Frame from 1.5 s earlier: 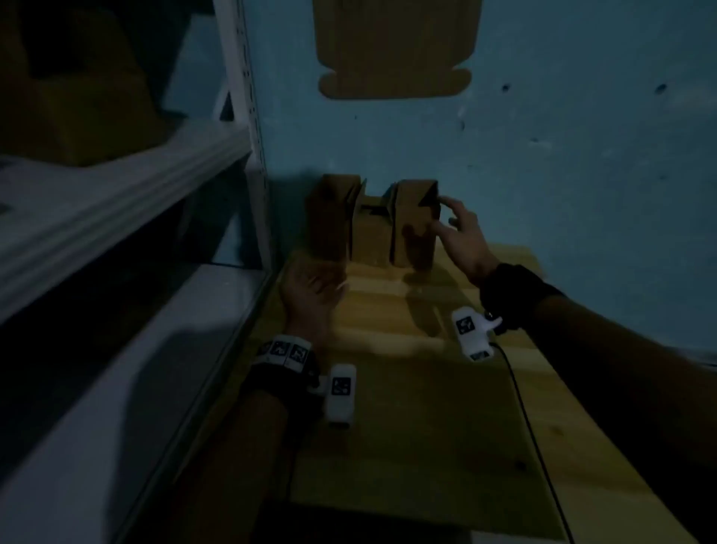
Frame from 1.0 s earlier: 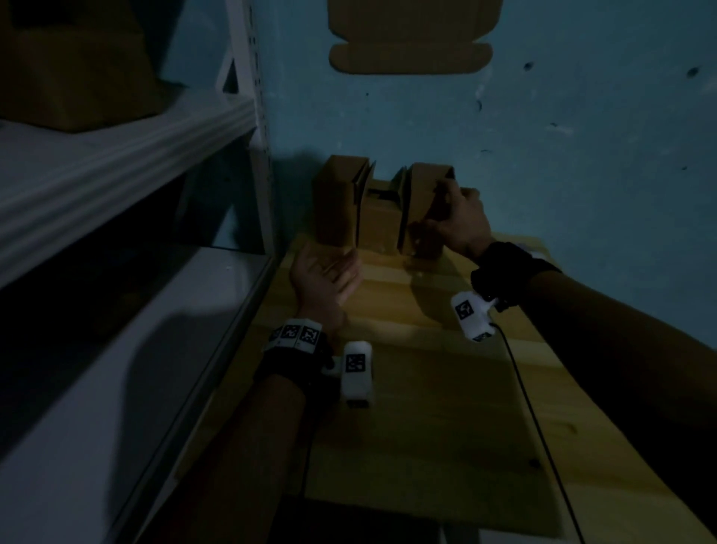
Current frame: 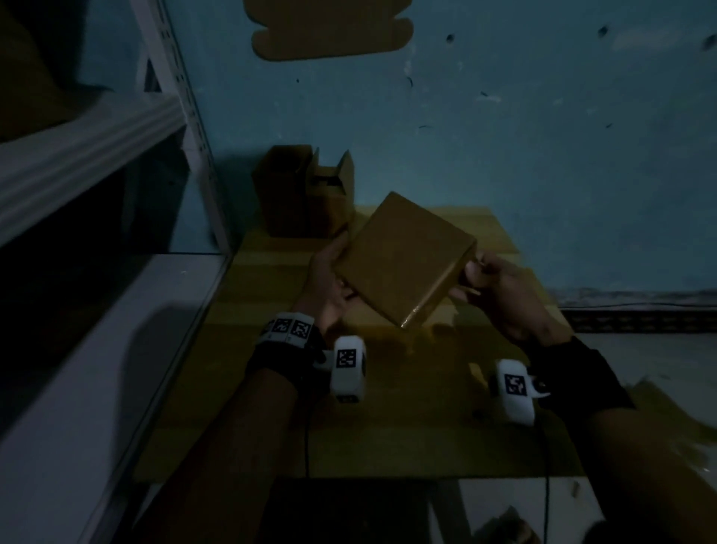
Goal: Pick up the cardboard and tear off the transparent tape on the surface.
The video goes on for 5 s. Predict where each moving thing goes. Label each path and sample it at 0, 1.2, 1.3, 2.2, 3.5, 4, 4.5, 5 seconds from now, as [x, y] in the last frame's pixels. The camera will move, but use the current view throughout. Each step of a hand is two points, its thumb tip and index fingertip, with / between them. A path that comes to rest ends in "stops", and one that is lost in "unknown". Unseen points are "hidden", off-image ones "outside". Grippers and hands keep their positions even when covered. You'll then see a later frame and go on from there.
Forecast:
brown cardboard box: [404, 259] [385, 234] [387, 234] [394, 245] [357, 223] [344, 224] [352, 222] [354, 217]
left hand: [353, 237]/[362, 253] [354, 235]/[353, 243] [357, 235]/[356, 242] [355, 259]/[364, 259] [357, 228]/[350, 240] [334, 229]/[338, 234] [340, 234]/[343, 238] [376, 222]/[340, 230]
right hand: [459, 263]/[452, 266] [407, 288]/[409, 267] [407, 288]/[409, 272] [410, 264]/[432, 283] [424, 255]/[422, 268] [414, 265]/[414, 278] [415, 248]/[407, 283] [387, 260]/[389, 284]

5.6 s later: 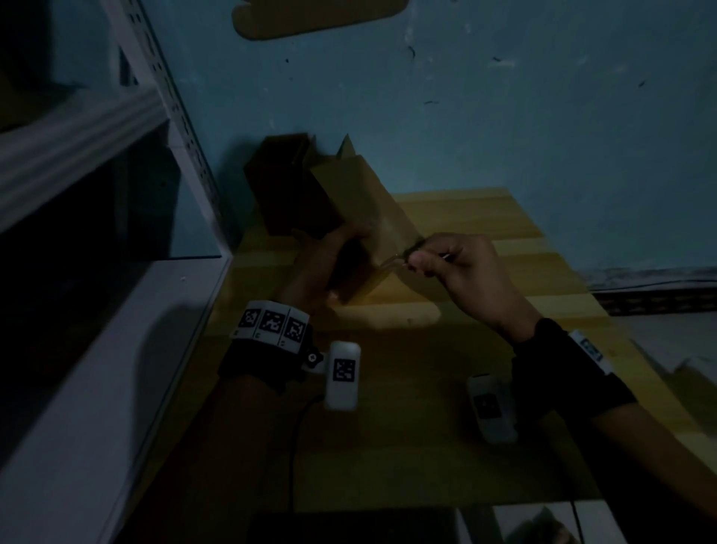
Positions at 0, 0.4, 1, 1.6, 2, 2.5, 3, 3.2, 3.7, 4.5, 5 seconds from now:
brown cardboard box: [363, 227] [365, 227] [365, 230] [361, 235] [359, 226] [378, 221] [368, 225] [361, 220] [359, 206] [375, 224] [370, 243]
transparent tape strip: [399, 257] [403, 258] [412, 250] [415, 250] [412, 249] [419, 254] [425, 255] [428, 257] [430, 237] [427, 239] [428, 255]
left hand: [376, 221]/[366, 227] [379, 218]/[368, 227] [378, 228]/[374, 240] [369, 236]/[372, 258] [379, 215]/[359, 219] [405, 226]/[309, 210] [382, 227]/[368, 224] [368, 228]/[369, 229] [375, 217]/[365, 212] [384, 237]/[375, 229] [330, 199]/[350, 230]
right hand: [410, 252]/[412, 269] [416, 246]/[419, 259] [433, 243]/[434, 262] [442, 240]/[440, 266] [442, 223]/[430, 242] [410, 241]/[431, 258] [438, 227]/[442, 257] [441, 229]/[439, 253] [459, 213]/[422, 234] [430, 231]/[431, 246] [429, 249]/[431, 257]

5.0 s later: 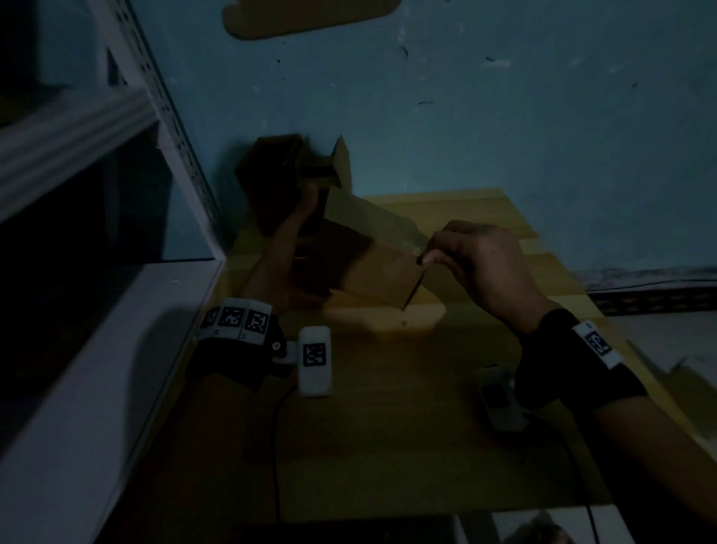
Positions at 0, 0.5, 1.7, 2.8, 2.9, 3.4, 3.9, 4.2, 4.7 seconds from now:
brown cardboard box: [362, 245] [369, 255] [351, 214] [353, 232] [355, 230] [353, 237] [362, 242] [359, 234] [391, 224]
transparent tape strip: [421, 257] [415, 274] [448, 243] [442, 235] [442, 229] [448, 225] [454, 217] [455, 222] [460, 219]
left hand: [321, 200]/[342, 232] [359, 236]/[359, 255] [330, 259]/[334, 231] [316, 221]/[331, 222] [319, 222]/[334, 224] [312, 223]/[331, 223] [318, 228]/[350, 234] [308, 210]/[338, 218] [337, 212]/[359, 230]
right hand: [422, 251]/[425, 259] [407, 274]/[441, 278] [462, 210]/[460, 238] [426, 240]/[425, 241] [434, 233]/[427, 222] [451, 215]/[437, 223] [467, 200]/[452, 207] [462, 206]/[441, 205] [472, 202]/[454, 207]

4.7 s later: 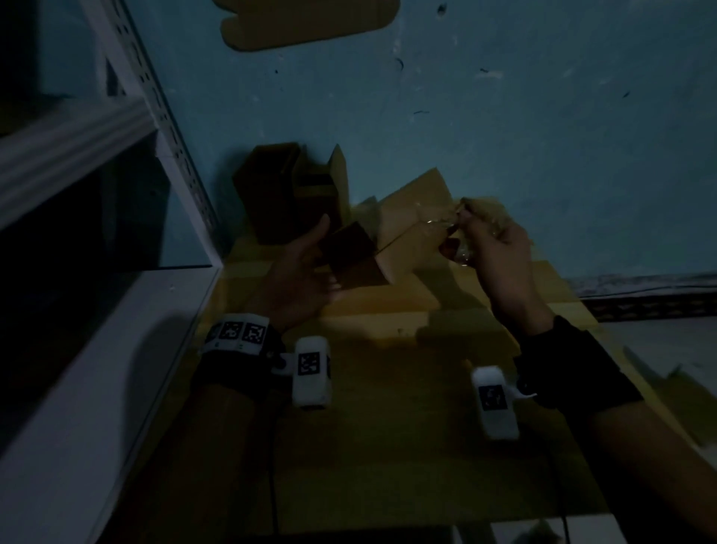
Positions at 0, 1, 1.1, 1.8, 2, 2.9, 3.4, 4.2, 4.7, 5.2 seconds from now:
brown cardboard box: [387, 232] [353, 260] [353, 262] [341, 264] [338, 264] [303, 249] [351, 246] [352, 234] [349, 245] [358, 248]
transparent tape strip: [455, 228] [420, 267] [419, 268] [441, 257] [440, 256] [445, 313] hidden hidden hidden hidden
left hand: [333, 221]/[355, 238] [335, 244]/[348, 264] [335, 246]/[350, 265] [315, 245]/[330, 262] [313, 246]/[330, 265] [308, 246]/[294, 240] [355, 260]/[310, 225] [346, 245]/[334, 231] [336, 244]/[343, 248] [345, 247]/[353, 255]
right hand: [467, 211]/[449, 216] [415, 262]/[425, 279] [415, 262]/[426, 281] [467, 239]/[464, 260] [474, 237]/[468, 254] [508, 204]/[497, 228] [380, 297]/[403, 298] [421, 254]/[419, 266] [401, 253]/[418, 267] [421, 248]/[427, 232]

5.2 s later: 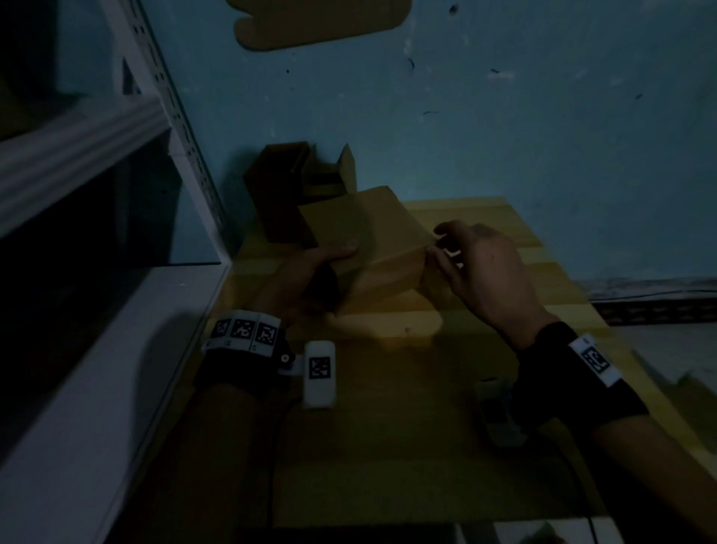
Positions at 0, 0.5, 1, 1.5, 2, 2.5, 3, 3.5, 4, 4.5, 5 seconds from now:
brown cardboard box: [367, 247] [379, 251] [373, 251] [375, 251] [371, 253] [383, 245] [382, 253] [371, 247] [368, 245] [366, 257] [373, 256]
transparent tape strip: hidden hidden hidden hidden hidden hidden hidden [438, 256] [439, 259] [442, 261] [444, 274]
left hand: [355, 245]/[362, 253] [378, 249]/[378, 264] [366, 242]/[374, 261] [366, 243]/[376, 264] [364, 242]/[374, 264] [374, 241]/[378, 258] [372, 245]/[376, 261] [356, 249]/[358, 253] [347, 243]/[350, 245] [321, 231]/[346, 244] [330, 231]/[357, 249]
right hand: [430, 247]/[437, 232] [442, 253]/[446, 262] [445, 234]/[458, 241] [430, 252]/[443, 258] [444, 254]/[447, 260] [446, 248]/[457, 242] [449, 263]/[450, 276] [445, 262]/[438, 267] [444, 254]/[435, 261] [457, 219]/[426, 239] [433, 248]/[426, 260]

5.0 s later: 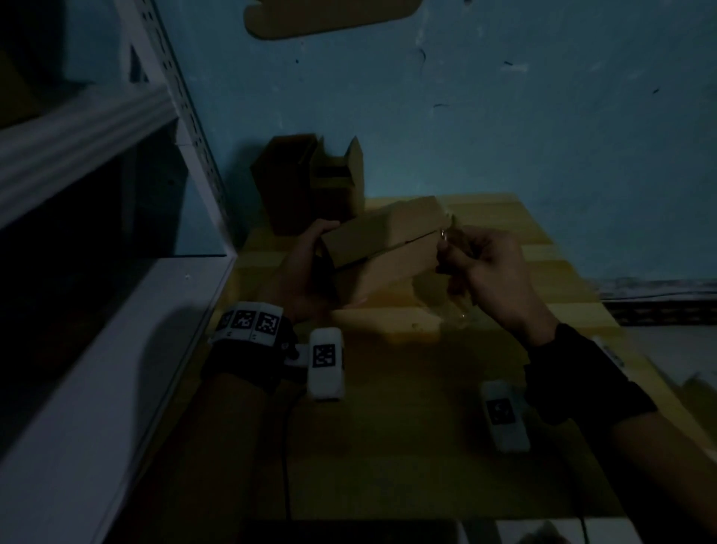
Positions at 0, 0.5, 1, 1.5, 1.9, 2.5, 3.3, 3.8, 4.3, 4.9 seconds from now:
brown cardboard box: [382, 249] [381, 254] [385, 245] [374, 241] [382, 251] [372, 255] [384, 262] [379, 264] [382, 264] [388, 263]
transparent tape strip: [454, 269] [461, 278] [455, 253] [436, 261] [438, 283] [438, 280] [447, 286] [441, 288] [445, 284] [454, 282]
left hand: [339, 224]/[365, 242] [335, 227]/[360, 247] [335, 206]/[373, 228] [349, 236]/[366, 249] [353, 240]/[372, 254] [348, 237]/[360, 258] [358, 245]/[371, 268] [352, 247]/[365, 265] [354, 245]/[366, 265] [358, 246]/[374, 266]
right hand: [443, 243]/[436, 254] [445, 265]/[449, 275] [454, 243]/[442, 244] [441, 277]/[442, 208] [438, 279]/[435, 212] [429, 264]/[431, 237] [438, 275]/[444, 282] [433, 281]/[435, 283] [437, 271]/[440, 277] [449, 260]/[451, 269]

